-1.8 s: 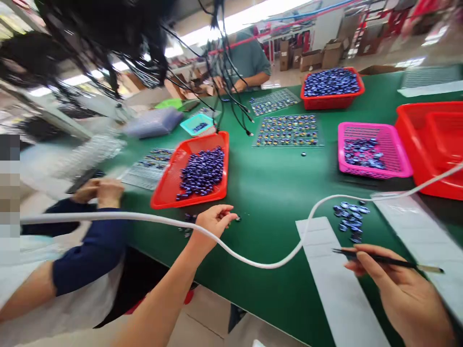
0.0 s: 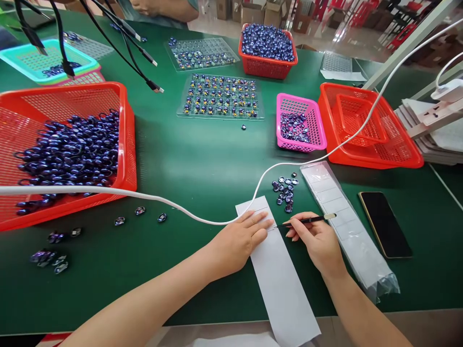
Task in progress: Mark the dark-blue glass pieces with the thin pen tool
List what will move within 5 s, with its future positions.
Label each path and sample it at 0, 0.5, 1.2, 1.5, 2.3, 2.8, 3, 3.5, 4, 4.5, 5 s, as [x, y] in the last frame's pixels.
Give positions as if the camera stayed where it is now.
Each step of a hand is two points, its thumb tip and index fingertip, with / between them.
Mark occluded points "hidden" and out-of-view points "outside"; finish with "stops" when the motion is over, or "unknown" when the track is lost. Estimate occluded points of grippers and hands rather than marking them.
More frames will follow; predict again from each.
thin black pen-like tweezers: [306, 221] [310, 218] [316, 230] [310, 233] [304, 234] [304, 234] [302, 238] [301, 242] [300, 237] [301, 236] [312, 232]
left hand: [255, 239]/[269, 240] [258, 237]/[267, 241] [262, 233]/[266, 222] [262, 233]/[266, 220] [262, 233]/[267, 221] [262, 234]/[268, 221] [261, 233]/[267, 220] [261, 233]/[267, 218] [262, 234]/[267, 219] [262, 234]/[268, 219] [264, 234]/[269, 215]
right hand: [293, 219]/[291, 221] [303, 214]/[300, 216] [299, 227]/[296, 224] [293, 231]/[290, 228] [287, 232]/[284, 229] [287, 232]/[285, 229] [286, 236]/[282, 230] [286, 240]/[281, 234] [286, 235]/[280, 231] [286, 234]/[282, 230] [294, 231]/[291, 225]

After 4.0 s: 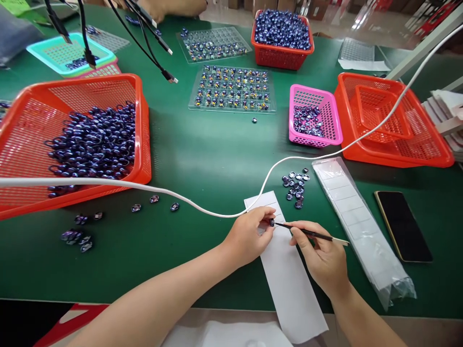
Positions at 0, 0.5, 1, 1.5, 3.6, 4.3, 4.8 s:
thin black pen-like tweezers: [311, 233] [312, 232] [323, 229] [300, 233] hidden [305, 229] [304, 231]
small bunch of dark-blue pieces: hidden hidden hidden hidden hidden [232, 222] [242, 234]
left hand: [271, 228]/[277, 214] [271, 228]/[277, 214] [273, 228]/[278, 210] [192, 206]/[202, 204] [251, 154]/[254, 155] [244, 222]/[246, 214] [252, 236]/[256, 229]
right hand: [296, 231]/[290, 227] [297, 229]/[292, 226] [305, 227]/[302, 221] [287, 241]/[282, 233] unknown

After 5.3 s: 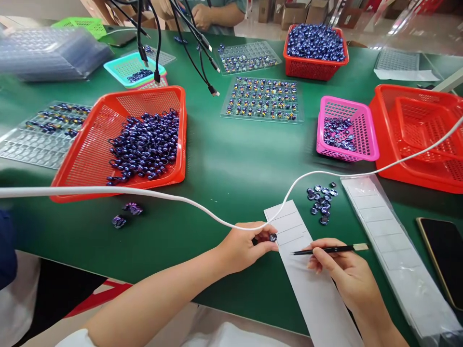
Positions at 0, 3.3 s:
left hand: [279, 247]/[277, 237] [213, 202]/[224, 191]

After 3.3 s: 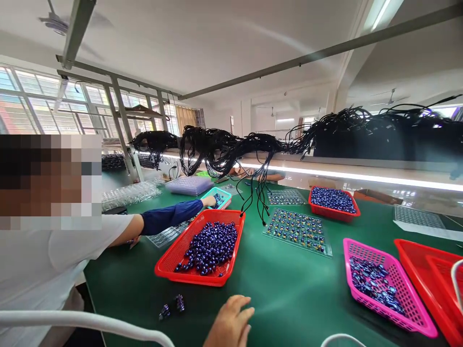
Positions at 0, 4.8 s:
left hand: [243, 323]/[255, 311] [258, 225]/[254, 219]

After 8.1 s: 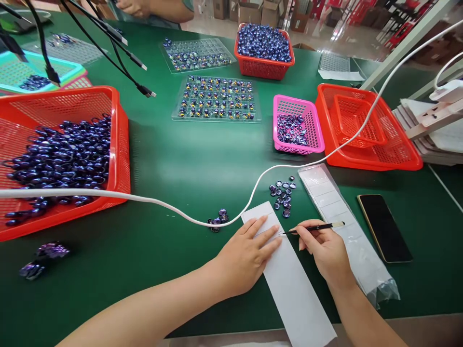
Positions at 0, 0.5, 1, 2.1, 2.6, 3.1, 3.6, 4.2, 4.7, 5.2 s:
thin black pen-like tweezers: [313, 228] [316, 227] [315, 228] [324, 233] [314, 235] [318, 250] [316, 246] [328, 244] [320, 245] [318, 245]
dark-blue oval piece: [211, 223] [211, 223] [211, 223] [211, 223] [206, 223] [239, 235] [278, 249] [272, 237] stops
left hand: [270, 256]/[284, 241] [270, 256]/[282, 243] [270, 257]/[280, 240] [256, 257]/[266, 236] [208, 223]/[212, 224] [274, 248]/[271, 244] [287, 246]/[287, 238] [275, 246]/[276, 234] stops
right hand: [299, 226]/[299, 228] [302, 226]/[300, 225] [299, 225]/[298, 227] [312, 232]/[309, 230] [298, 238]/[295, 232] [311, 249]/[308, 247] [311, 246]/[305, 243] [306, 239]/[305, 235] [299, 242]/[297, 237] [297, 243]/[296, 238]

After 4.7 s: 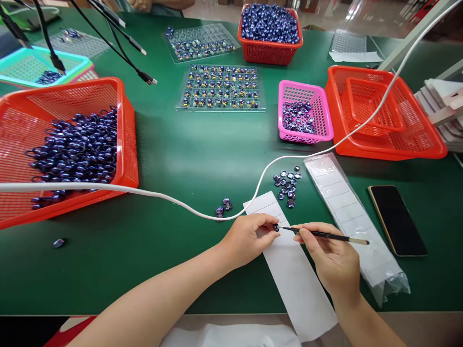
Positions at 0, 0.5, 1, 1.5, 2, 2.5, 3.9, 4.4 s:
left hand: [277, 234]/[280, 224] [277, 235]/[280, 224] [276, 235]/[280, 225] [274, 234]/[279, 225] [274, 234]/[280, 226] [273, 235]/[281, 227] [186, 142]/[184, 129] [193, 156]/[188, 151]

